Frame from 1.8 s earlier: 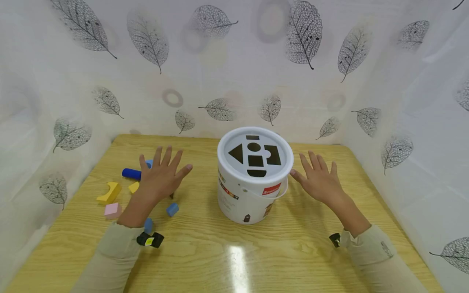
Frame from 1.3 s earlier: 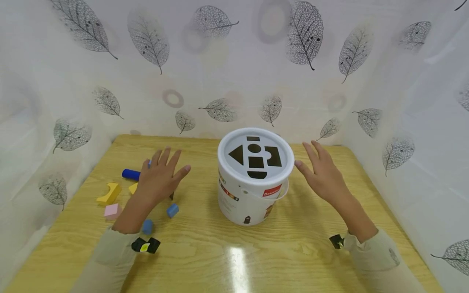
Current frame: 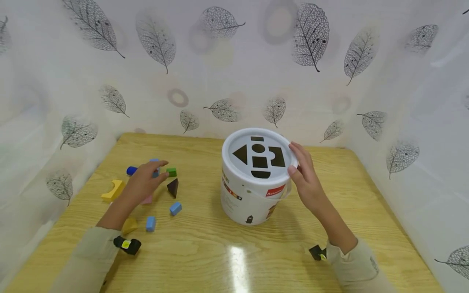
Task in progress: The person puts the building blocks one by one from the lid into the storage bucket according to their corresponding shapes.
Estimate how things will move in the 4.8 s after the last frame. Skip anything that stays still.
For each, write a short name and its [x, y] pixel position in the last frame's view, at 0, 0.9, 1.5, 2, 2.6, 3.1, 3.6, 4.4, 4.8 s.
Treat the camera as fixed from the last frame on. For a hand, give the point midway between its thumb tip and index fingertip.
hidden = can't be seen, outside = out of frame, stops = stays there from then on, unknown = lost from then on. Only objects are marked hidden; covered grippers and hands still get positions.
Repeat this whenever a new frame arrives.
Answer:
green rectangular block: [171, 172] [171, 172] [171, 172] [179, 168] [194, 163] [204, 155] [219, 139] [248, 130] [256, 132]
left hand: [167, 168] [168, 170] [169, 171] [178, 167] [192, 163] [203, 154] [217, 137] [246, 130] [254, 132]

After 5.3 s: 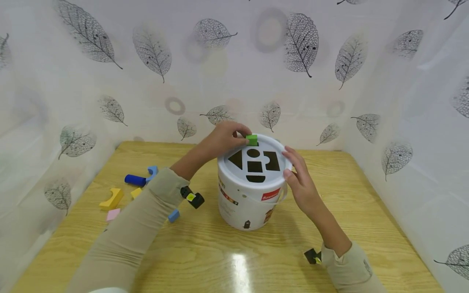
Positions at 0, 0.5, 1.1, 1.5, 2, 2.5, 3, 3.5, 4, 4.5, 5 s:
left hand: [249, 139] [249, 139] [239, 138] [220, 142] [197, 155] [178, 175] [168, 196] [168, 208] [170, 215] [172, 215] [171, 207]

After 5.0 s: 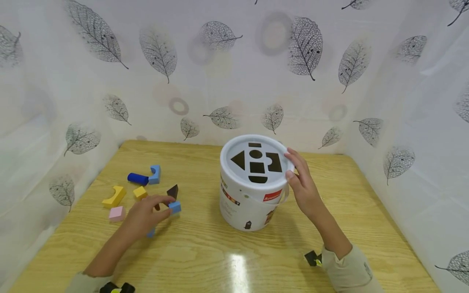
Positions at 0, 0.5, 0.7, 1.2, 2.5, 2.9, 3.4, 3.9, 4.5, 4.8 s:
light blue rectangular block: [174, 208] [181, 191] [184, 182] [193, 164] [240, 134] [252, 138] [254, 139] [255, 140] hidden hidden
left hand: [174, 206] [180, 190] [182, 181] [192, 162] [239, 134] [251, 137] [253, 139] [252, 140] [247, 138] [236, 139]

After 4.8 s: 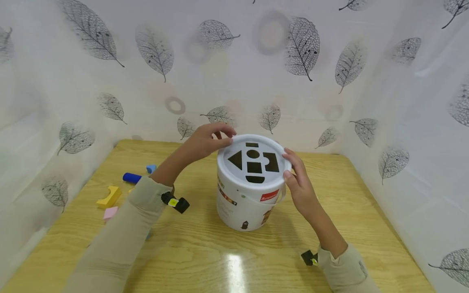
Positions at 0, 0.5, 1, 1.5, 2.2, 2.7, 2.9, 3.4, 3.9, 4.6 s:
dark brown triangular block: [169, 194] [169, 194] [169, 194] [169, 194] [169, 193] [170, 193] [170, 193] [172, 191] [175, 189] [188, 173]
left hand: [234, 139] [206, 149] [187, 168] [172, 183] [172, 192] [174, 194] [175, 194] [176, 190] [180, 188] [193, 174]

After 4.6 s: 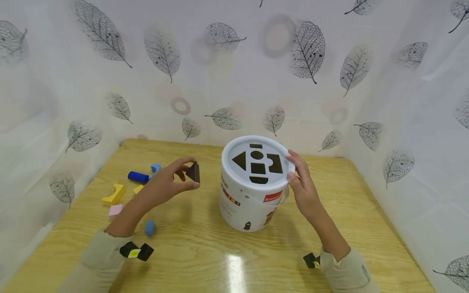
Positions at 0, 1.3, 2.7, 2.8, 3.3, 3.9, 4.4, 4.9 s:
dark brown triangular block: [193, 173] [233, 150] hidden hidden hidden hidden hidden hidden
left hand: [198, 173] [238, 152] [246, 157] [245, 156] [223, 156] [184, 172] [158, 193] [151, 216]

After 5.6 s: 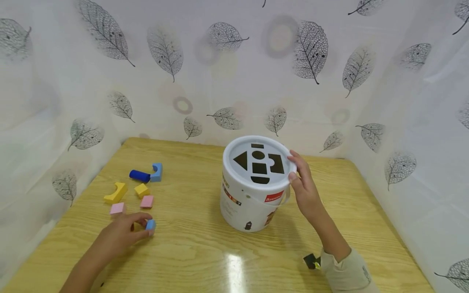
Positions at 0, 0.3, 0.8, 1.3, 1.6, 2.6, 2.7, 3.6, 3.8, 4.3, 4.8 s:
light blue rectangular block: [150, 226] [152, 224] [155, 223] [160, 213] [171, 199] [214, 161] [219, 158] [249, 142] [254, 142] [261, 142] [260, 143]
left hand: [153, 227] [153, 224] [158, 223] [162, 212] [172, 199] [214, 161] [217, 157] [246, 143] [251, 142] [257, 141] [257, 142]

